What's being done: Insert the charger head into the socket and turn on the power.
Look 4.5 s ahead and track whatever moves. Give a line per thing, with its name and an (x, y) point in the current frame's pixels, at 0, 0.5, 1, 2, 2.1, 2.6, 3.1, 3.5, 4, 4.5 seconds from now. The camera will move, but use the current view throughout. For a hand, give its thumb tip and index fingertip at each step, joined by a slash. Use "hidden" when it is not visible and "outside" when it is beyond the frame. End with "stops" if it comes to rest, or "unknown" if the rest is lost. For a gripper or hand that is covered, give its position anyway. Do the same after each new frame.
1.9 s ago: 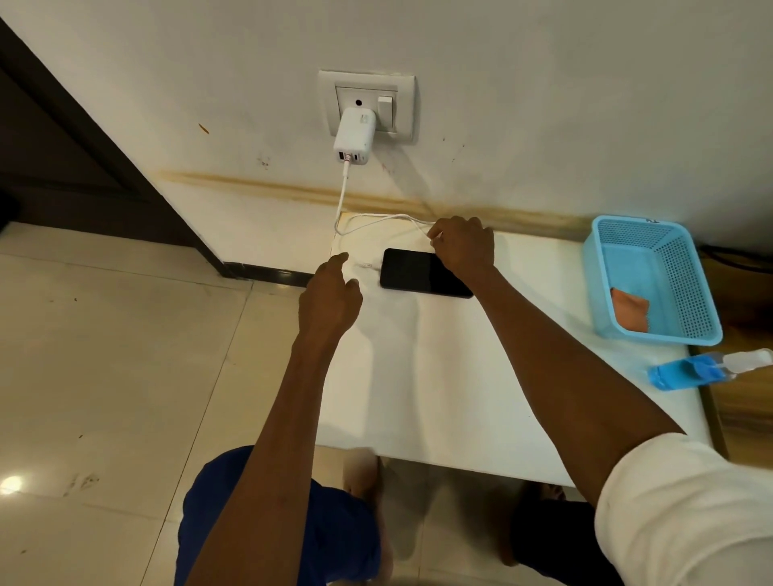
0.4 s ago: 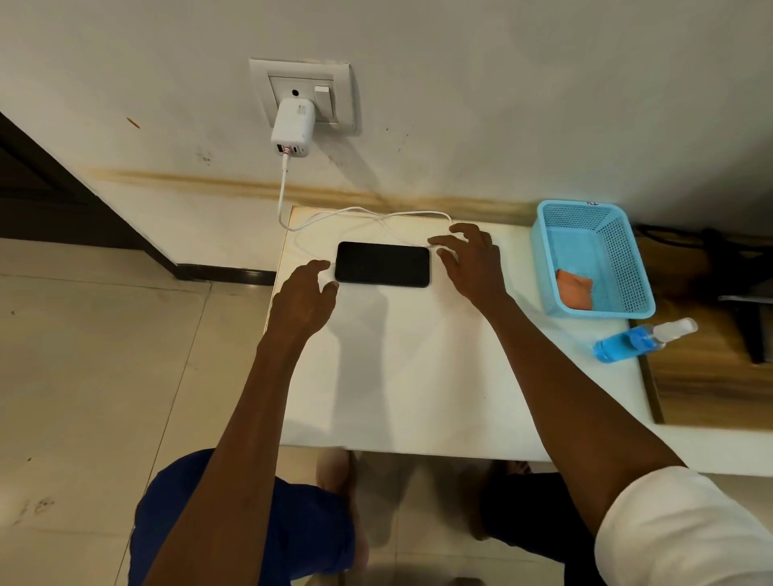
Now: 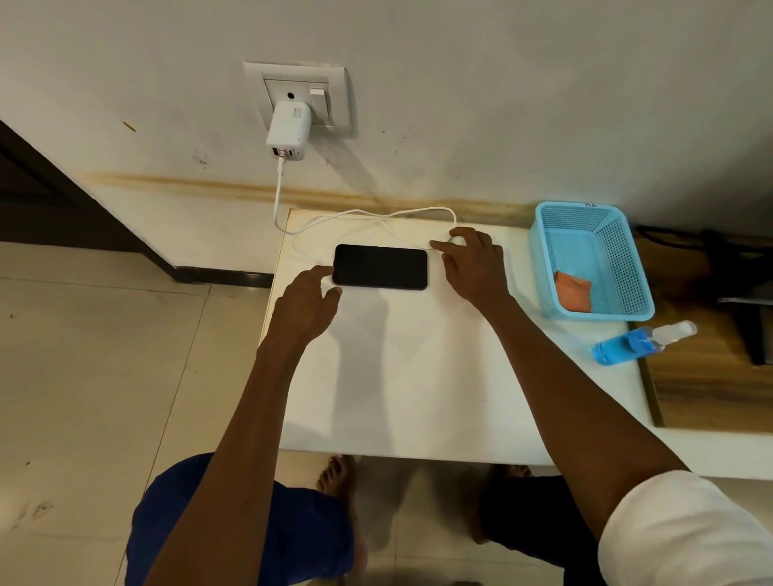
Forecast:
white charging cable: (377, 215) (370, 216) (329, 213) (320, 209) (319, 210) (307, 212) (304, 215) (333, 210) (365, 212) (363, 214)
left hand: (337, 286)/(329, 266) (329, 283)/(322, 264) (283, 260)/(277, 233) (273, 250)/(272, 217) (273, 248)/(271, 214) (266, 253)/(267, 212) (259, 270)/(261, 231) (307, 281)/(315, 272) (324, 294)/(320, 276) (328, 296)/(324, 277)
right hand: (452, 257)/(438, 245) (435, 240)/(421, 232) (345, 215)/(339, 204) (292, 127)/(300, 158) (292, 127)/(301, 156) (291, 136)/(290, 179) (275, 156)/(276, 177) (383, 213)/(376, 221) (433, 239)/(431, 239) (410, 285)/(429, 247)

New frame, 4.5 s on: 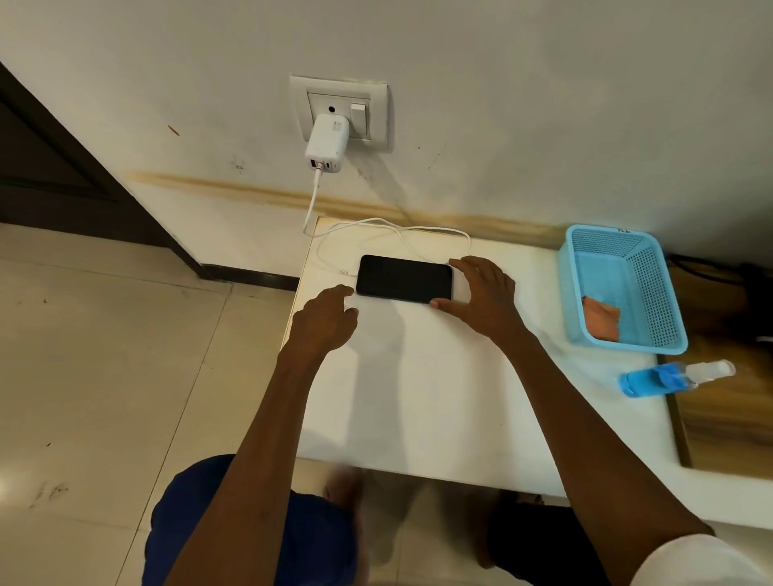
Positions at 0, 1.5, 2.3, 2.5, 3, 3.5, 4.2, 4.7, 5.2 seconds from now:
light blue plastic basket: (621, 289) (621, 289) (621, 289) (621, 289) (621, 291) (619, 360) (606, 387) (611, 390) (622, 393)
blue spray bottle: (669, 378) (669, 378) (669, 378) (669, 378) (691, 381) (750, 375) (751, 394) outside outside
folded orange cloth: (600, 319) (600, 319) (600, 319) (600, 319) (600, 319) (600, 319) (600, 319) (600, 319) (562, 404)
left hand: (351, 305)/(348, 286) (395, 292)/(395, 279) (551, 363)/(550, 323) (579, 368)/(569, 325) (599, 333)/(579, 316) (565, 385)/(560, 369) (541, 394)/(540, 381) (539, 389)/(537, 376) (538, 401)/(539, 389)
right hand: (433, 300)/(454, 262) (499, 290)/(484, 290) (676, 402)/(700, 401) (666, 385)/(695, 370) (686, 374)/(696, 368) (710, 367)/(718, 355) (681, 373)/(698, 359) (670, 376)/(697, 359) (604, 395)/(590, 378)

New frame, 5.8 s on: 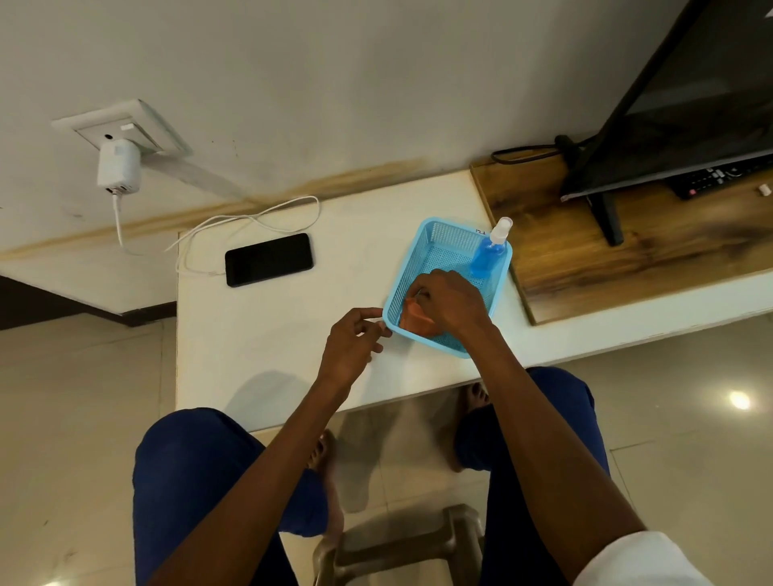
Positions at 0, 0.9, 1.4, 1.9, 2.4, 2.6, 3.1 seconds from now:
light blue plastic basket: (447, 283) (446, 287) (449, 286) (449, 260) (456, 219) (461, 205) (458, 197)
folded orange cloth: (417, 317) (434, 321) stops
left hand: (381, 317)/(382, 311) (382, 326)/(376, 304) (398, 345)/(384, 303) (431, 345)/(403, 297) (429, 298)/(417, 251) (429, 285)/(421, 239) (421, 279)/(421, 230)
right hand: (414, 292)/(411, 294) (484, 276)/(483, 270) (460, 349)/(499, 301) (493, 307)/(505, 275) (504, 260)/(518, 233) (509, 247)/(522, 219) (504, 236)/(519, 208)

